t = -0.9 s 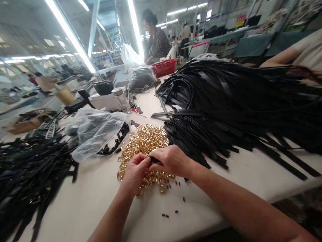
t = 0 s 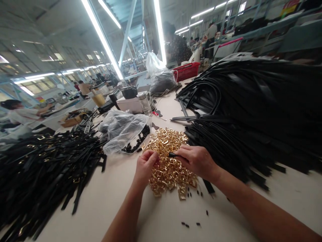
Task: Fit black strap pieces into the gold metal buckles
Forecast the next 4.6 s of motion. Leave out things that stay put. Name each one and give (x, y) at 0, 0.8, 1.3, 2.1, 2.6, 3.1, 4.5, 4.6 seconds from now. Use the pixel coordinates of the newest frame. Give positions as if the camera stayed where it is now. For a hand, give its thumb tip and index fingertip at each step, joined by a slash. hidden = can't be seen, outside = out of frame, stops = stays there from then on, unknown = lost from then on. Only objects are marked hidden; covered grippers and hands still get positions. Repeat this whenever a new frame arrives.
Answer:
black strap: (174, 155) (179, 148) (178, 151) (177, 151) (176, 156) (178, 153) (175, 155) (175, 156)
gold metal buckle: hidden hidden hidden (165, 150) (166, 156) (171, 152) (173, 155) (173, 157)
left hand: (158, 153)/(157, 158) (151, 142)/(150, 142) unknown
right hand: (176, 156)/(177, 157) (184, 149)/(186, 152) (181, 151)/(183, 152) (176, 154)/(175, 154) (175, 161)/(173, 161) (174, 155)/(173, 156) (178, 160)/(174, 158) (175, 161)/(174, 160)

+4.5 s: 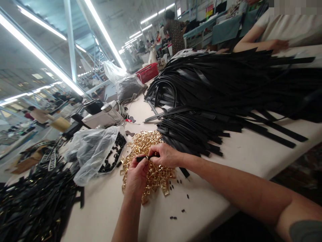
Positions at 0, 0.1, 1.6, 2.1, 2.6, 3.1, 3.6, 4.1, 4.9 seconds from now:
black strap: (149, 157) (149, 158) (147, 163) (144, 164) (149, 162) (146, 161) (145, 159) (145, 159) (151, 168)
gold metal buckle: (147, 158) (147, 159) (149, 162) (149, 163) (148, 163) (149, 160) (147, 159) (150, 158) (152, 163)
right hand: (153, 160)/(149, 160) (150, 163)/(150, 161) (150, 172)/(149, 167) (149, 170)/(153, 171) (152, 170)/(156, 168) (152, 161)/(156, 164) (153, 160)/(154, 163) (150, 161)/(153, 161) (150, 158)/(157, 156)

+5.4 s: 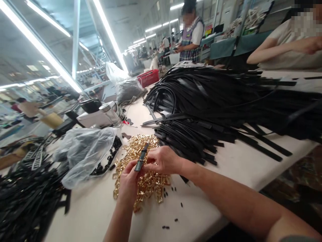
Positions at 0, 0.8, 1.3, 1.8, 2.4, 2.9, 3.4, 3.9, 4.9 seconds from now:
black strap: (142, 157) (138, 138) (143, 137) (142, 136) (141, 136) (133, 147) (133, 153) stops
gold metal buckle: (142, 156) (145, 151) (150, 146) (151, 145) (149, 146) (142, 155) hidden hidden hidden
small black keeper loop: hidden hidden hidden (112, 153) (120, 152) (138, 157) (141, 159) (144, 163) (142, 162)
left hand: (141, 165)/(140, 164) (146, 162)/(148, 161) (138, 160)/(141, 159) (117, 155)/(114, 156) (122, 153)/(120, 155) (136, 159)/(135, 159) (140, 164)/(137, 158) (141, 168)/(141, 163) (142, 165)/(140, 161)
right hand: (144, 166)/(149, 164) (145, 152)/(144, 156) (148, 147)/(152, 153) (151, 146)/(152, 150) (148, 148)/(151, 153) (142, 159)/(145, 163) (146, 162)/(148, 164) (147, 166)/(148, 165) (145, 165)/(148, 169)

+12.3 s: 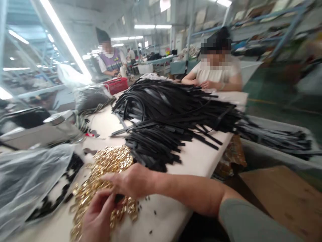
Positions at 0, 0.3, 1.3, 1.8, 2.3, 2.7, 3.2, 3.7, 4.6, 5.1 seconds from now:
black strap: (119, 198) (114, 187) (119, 189) (114, 193) (118, 186) (118, 186) (118, 191) (115, 190) (116, 178) (120, 175)
left hand: (117, 194)/(115, 195) (97, 192)/(94, 191) (113, 197)/(114, 192) (107, 196)/(105, 192) (104, 193)/(99, 182) (105, 192)/(100, 181) (108, 194)/(113, 199) (107, 191)/(113, 199) (53, 195)/(57, 192) (64, 184)/(63, 185)
right hand: (111, 196)/(101, 179) (116, 192)/(112, 178) (119, 190)/(124, 186) (121, 189)/(131, 189) (121, 176)/(118, 176) (118, 192)/(115, 184) (118, 185)/(120, 183) (114, 195)/(114, 191) (119, 177)/(124, 178) (121, 175)/(126, 174)

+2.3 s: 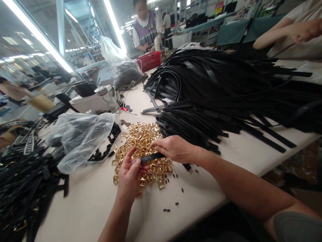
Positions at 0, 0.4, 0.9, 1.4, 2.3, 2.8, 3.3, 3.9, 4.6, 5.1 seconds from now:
black strap: (151, 157) (151, 157) (152, 161) (149, 160) (151, 150) (153, 148) (150, 148) (149, 156) (151, 155) (152, 154)
small black keeper loop: hidden hidden hidden hidden hidden (109, 140) (142, 151) (148, 158) (148, 156) (148, 155)
left hand: (141, 159)/(135, 149) (141, 159)/(135, 148) (144, 160)/(146, 166) (143, 158)/(147, 166) (104, 149)/(106, 147) (110, 143)/(109, 143) (142, 151)/(140, 148) (148, 158)/(145, 154) unknown
right hand: (155, 149)/(152, 148) (152, 162)/(150, 154) (152, 156)/(153, 155) (149, 163)/(148, 160) (154, 150)/(157, 152) (154, 148)/(158, 149) (152, 149)/(154, 149) (150, 157)/(153, 155) unknown

